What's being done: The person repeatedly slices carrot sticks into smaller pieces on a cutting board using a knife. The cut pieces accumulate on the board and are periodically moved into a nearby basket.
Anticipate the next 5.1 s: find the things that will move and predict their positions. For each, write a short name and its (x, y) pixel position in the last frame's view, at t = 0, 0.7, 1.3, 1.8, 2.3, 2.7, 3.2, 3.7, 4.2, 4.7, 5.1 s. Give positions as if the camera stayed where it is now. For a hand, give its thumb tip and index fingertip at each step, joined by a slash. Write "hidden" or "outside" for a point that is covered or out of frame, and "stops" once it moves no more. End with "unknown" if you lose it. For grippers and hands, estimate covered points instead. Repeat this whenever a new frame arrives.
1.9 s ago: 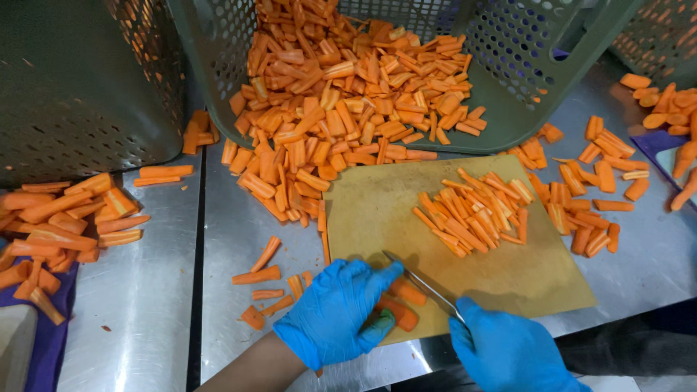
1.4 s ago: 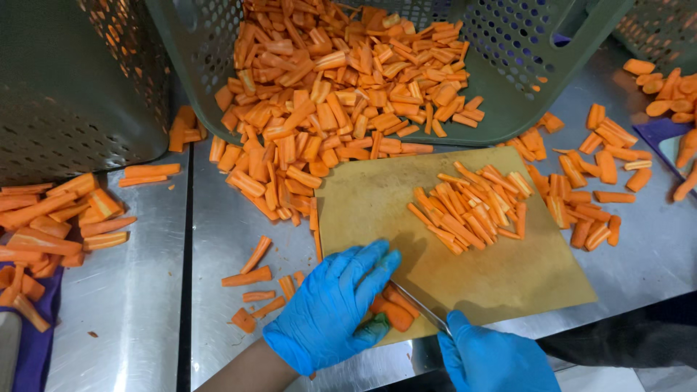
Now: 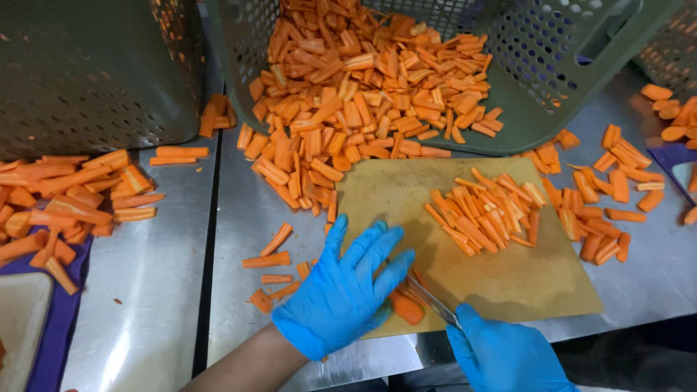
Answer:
kitchen knife: (433, 302) (419, 312) (413, 325) (396, 283) (404, 300) (400, 286) (422, 274) (463, 270) (423, 322) (415, 318) (398, 312)
flat carrot slab: (414, 289) (437, 257) (437, 257) (437, 257) (437, 257) (437, 257) (437, 257) hidden hidden hidden hidden
wide carrot slab: (406, 308) (401, 307) (401, 320) (389, 291) (395, 300) (388, 293) (417, 264) (448, 242) stops
long carrot piece: (267, 260) (267, 260) (267, 260) (267, 260) (267, 260) (267, 260) (279, 251) (413, 312) (409, 316) (408, 318) (406, 295)
left hand: (385, 306)/(400, 258) (375, 296)/(392, 259) (372, 305)/(387, 261) (379, 294)/(384, 231) (381, 311)/(383, 247) (378, 300)/(380, 229) (264, 268)/(264, 249) (380, 292)/(386, 289) (383, 335)/(403, 265) (388, 357)/(399, 266) (290, 245)/(281, 223)
right hand: (456, 335)/(461, 315) (444, 342)/(454, 330) (443, 358)/(451, 351) (417, 310)/(427, 308) (424, 336)/(438, 333) (421, 316)/(429, 305) (449, 300)/(465, 308) (480, 309)/(485, 287) (449, 359)/(448, 342) (435, 355)/(448, 345) (437, 339)/(441, 324)

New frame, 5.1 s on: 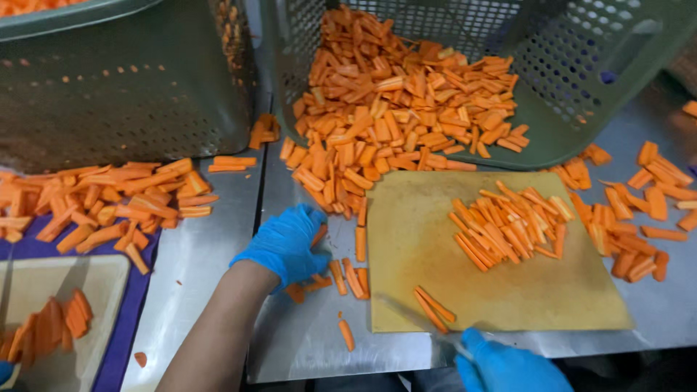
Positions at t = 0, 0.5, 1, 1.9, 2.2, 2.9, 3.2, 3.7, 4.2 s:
kitchen knife: (425, 324) (488, 262) (484, 273) (438, 346) (435, 322) (436, 343) (433, 356) (438, 356) (441, 301)
long carrot piece: (433, 308) (482, 246) (479, 250) hidden hidden hidden hidden hidden hidden
narrow carrot piece: (362, 211) (366, 212) (414, 265) (430, 316) (428, 312) (431, 312) (431, 313) (432, 305) (444, 295)
left hand: (323, 253)/(316, 232) (367, 222)/(361, 215) (414, 283)/(401, 236) (421, 341)/(429, 269) (420, 329)/(424, 255) (418, 347)/(420, 268) (417, 353)/(417, 273) (418, 360)/(421, 275) (349, 262)/(362, 215)
right hand: (465, 355)/(469, 340) (509, 294)/(526, 297) (505, 309)/(519, 305) (454, 389)/(472, 380) (449, 355)/(465, 353) (459, 386)/(469, 375) outside/(463, 387) outside/(474, 384) (466, 349)/(474, 330)

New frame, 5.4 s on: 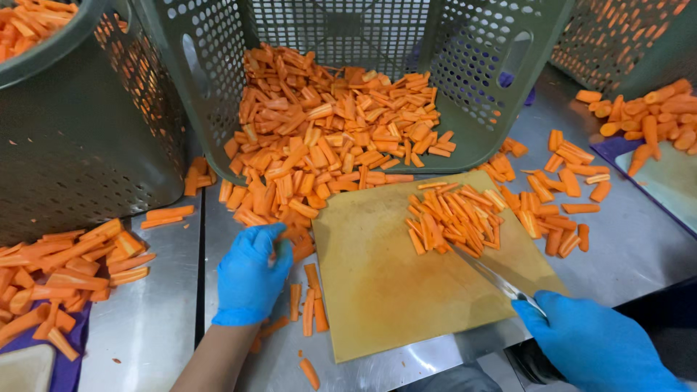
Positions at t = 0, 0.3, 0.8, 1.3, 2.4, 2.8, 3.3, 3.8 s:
kitchen knife: (497, 281) (465, 293) (439, 309) (391, 292) (414, 335) (398, 322) (432, 283) (425, 304)
tapered carrot piece: hidden (400, 313) (419, 319) (396, 313) (399, 311) (413, 292) stops
short carrot slab: hidden (389, 295) (365, 285) (365, 309) (387, 331) (382, 323) (386, 317) (392, 322)
left hand: (287, 246)/(283, 228) (377, 310)/(376, 293) (365, 312)/(361, 286) (358, 318)/(358, 292) (376, 350)/(378, 287) (372, 340)/(370, 279) (389, 335)/(374, 262) (392, 338)/(390, 269)
right hand: (529, 313)/(546, 319) (497, 328)/(508, 320) (457, 356)/(476, 329) (404, 327)/(425, 334) outside/(450, 373) (433, 371)/(433, 346) (456, 321)/(464, 313) (450, 343)/(460, 335)

